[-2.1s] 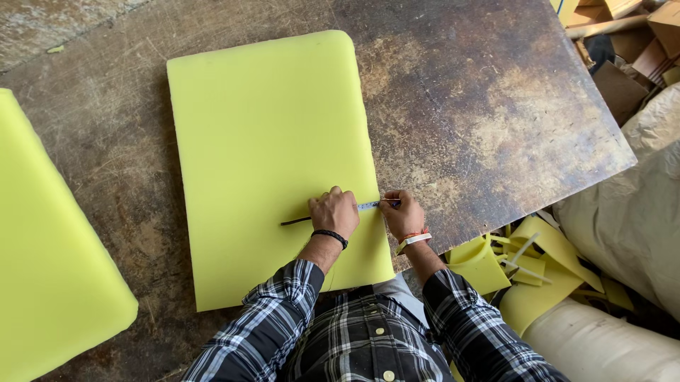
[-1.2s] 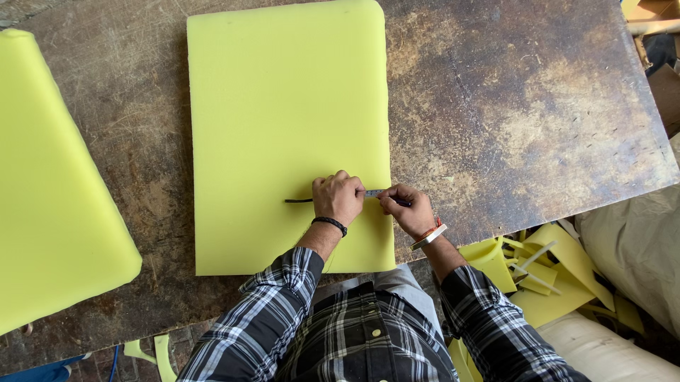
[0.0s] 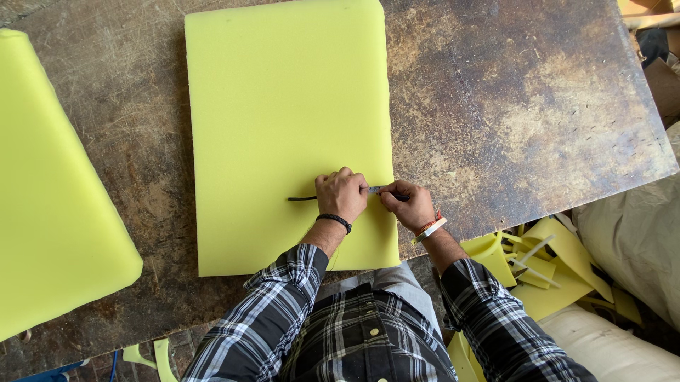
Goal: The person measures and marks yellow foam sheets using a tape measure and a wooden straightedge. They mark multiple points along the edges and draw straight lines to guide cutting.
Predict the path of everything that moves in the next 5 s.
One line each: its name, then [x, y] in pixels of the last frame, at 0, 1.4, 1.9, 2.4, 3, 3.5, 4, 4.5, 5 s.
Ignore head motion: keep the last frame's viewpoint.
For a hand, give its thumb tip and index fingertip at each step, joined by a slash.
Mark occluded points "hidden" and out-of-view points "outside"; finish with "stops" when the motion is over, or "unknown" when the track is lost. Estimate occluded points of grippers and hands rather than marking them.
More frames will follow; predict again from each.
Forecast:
yellow foam sheet: [290, 136] [290, 136] [290, 136] [290, 136] [290, 136] [290, 136] [290, 136] [290, 136] [299, 147]
blue tape measure: [358, 191] [343, 53] [344, 53] [345, 55] [348, 56] [348, 57] [350, 59] [301, 139] hidden
blue pen: [397, 195] [386, 24] [390, 24] [392, 29] [380, 30] [379, 32] [388, 33] [415, 143] [381, 201]
left hand: [363, 186]/[361, 190] [343, 23]/[343, 27] [341, 22]/[342, 29] [344, 24]/[343, 30] [347, 29]/[345, 30] [347, 28]/[346, 31] [349, 32]/[347, 34] [307, 117]/[305, 118] [198, 228]/[197, 229]
right hand: [386, 198]/[384, 195] [374, 25]/[383, 21] [374, 22]/[384, 21] [376, 29]/[383, 28] [371, 27]/[368, 30] [370, 33]/[367, 35] [376, 33]/[372, 35] [405, 132]/[396, 129] [352, 204]/[385, 188]

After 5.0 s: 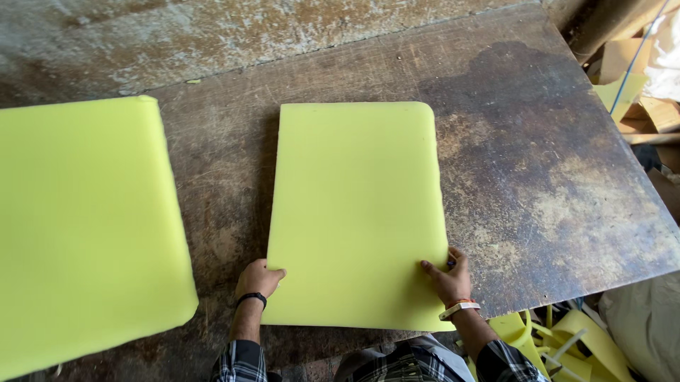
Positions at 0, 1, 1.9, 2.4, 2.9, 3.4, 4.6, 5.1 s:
yellow foam sheet: [357, 212] [314, 230] stops
blue pen: [450, 262] [313, 321] [170, 332] outside outside outside hidden hidden
left hand: [283, 270]/[279, 272] [213, 370]/[211, 355] [154, 366]/[164, 351] outside outside outside outside outside
right hand: [425, 262]/[452, 251] [286, 333]/[290, 322] [160, 360]/[160, 350] outside outside outside outside outside

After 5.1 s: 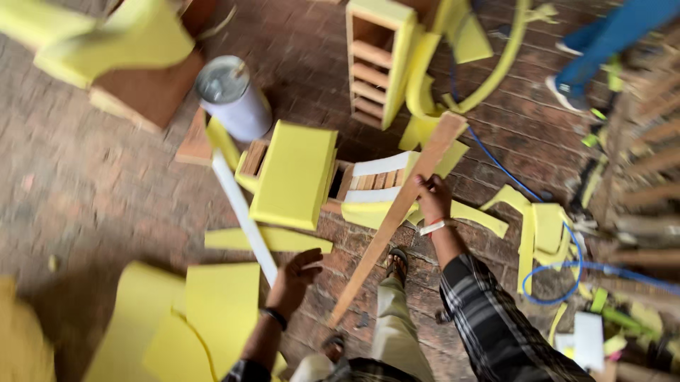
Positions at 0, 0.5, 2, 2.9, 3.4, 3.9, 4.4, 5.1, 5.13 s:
long wooden straightedge: [395, 218] [509, 364] outside outside outside outside outside outside outside
left hand: [313, 273]/[319, 250] outside outside outside outside outside outside outside outside
right hand: [417, 178]/[422, 188] outside outside outside outside outside outside outside outside

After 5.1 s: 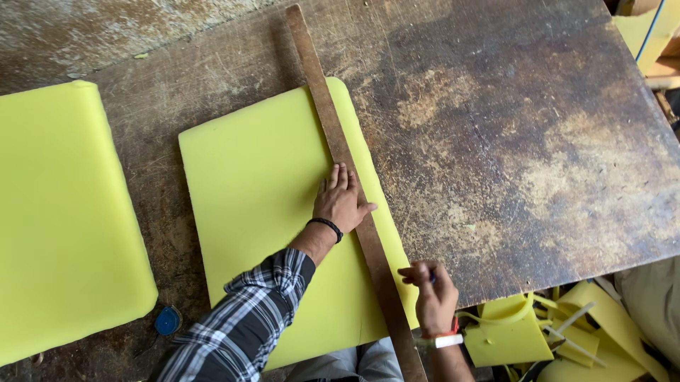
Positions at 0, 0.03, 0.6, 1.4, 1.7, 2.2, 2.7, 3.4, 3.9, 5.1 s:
yellow foam sheet: [289, 218] [289, 218] [289, 218] [289, 218] [289, 218] [289, 218] [289, 218] [289, 218] [289, 233] [313, 268]
blue pen: [430, 276] [434, 267] [342, 83] [372, 201] [418, 341] [375, 200] [319, 79] [399, 306] [424, 346] [544, 363]
long wooden straightedge: [353, 191] [352, 191] [341, 163] [356, 209] [367, 231] [354, 213] [332, 169] [361, 233] [360, 217] [401, 218]
left hand: [373, 207]/[349, 169] [369, 207]/[348, 167] [357, 211]/[337, 153] [362, 217]/[343, 161] [365, 223]/[345, 165] [358, 218]/[337, 158] [349, 216]/[330, 159] [362, 224]/[341, 166] [360, 294]/[346, 255] outside/[281, 354]
right hand: [421, 265]/[414, 261] [421, 251]/[412, 245] [340, 84]/[336, 78] [371, 204]/[370, 198] [420, 346]/[417, 339] [375, 199]/[375, 195] [317, 75]/[314, 70] [403, 320]/[397, 302] [429, 359]/[427, 359] [550, 373]/[541, 369]

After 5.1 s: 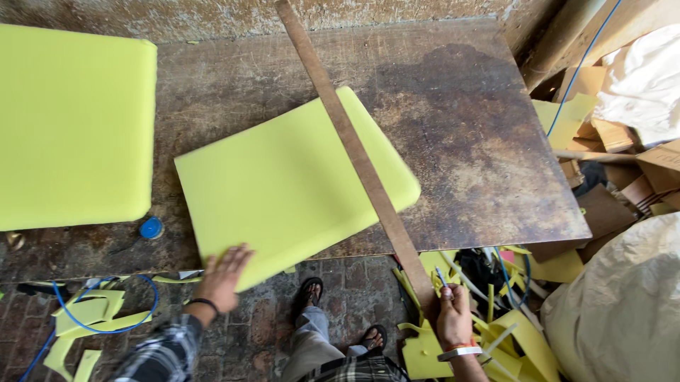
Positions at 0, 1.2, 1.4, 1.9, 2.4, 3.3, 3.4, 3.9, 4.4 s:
blue pen: [442, 280] [405, 229] [401, 226] stops
long wooden straightedge: [361, 164] [376, 172] stops
left hand: [221, 290]/[252, 247] [385, 184]/[370, 155] stops
right hand: [445, 285]/[440, 286] [409, 235]/[410, 237] [407, 232]/[409, 234] stops

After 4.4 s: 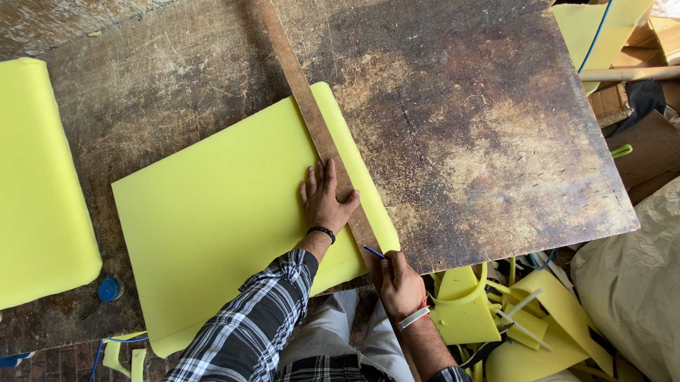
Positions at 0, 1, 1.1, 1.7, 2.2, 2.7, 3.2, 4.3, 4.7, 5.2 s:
blue pen: [375, 253] [360, 150] [349, 123] [317, 95] [390, 256] [327, 104] [327, 121] [489, 260] [539, 230] [414, 248]
long wooden straightedge: [339, 178] [337, 172] [336, 171] [328, 156] [353, 209] [337, 174] [338, 181] [402, 158] [454, 128] [445, 148]
left hand: [356, 193]/[331, 160] [349, 205]/[329, 151] [347, 205]/[328, 153] [347, 203]/[326, 151] [354, 207]/[332, 155] [348, 204]/[327, 150] [346, 204]/[326, 156] [337, 278]/[326, 229] [335, 268]/[327, 248] unknown
right hand: [384, 261]/[387, 257] [365, 158]/[365, 150] [351, 130]/[353, 123] [315, 98]/[314, 94] [401, 260]/[395, 259] [328, 106]/[325, 97] [327, 129]/[327, 122] [491, 265]/[485, 268] [541, 235]/[548, 236] [421, 260]/[423, 258]

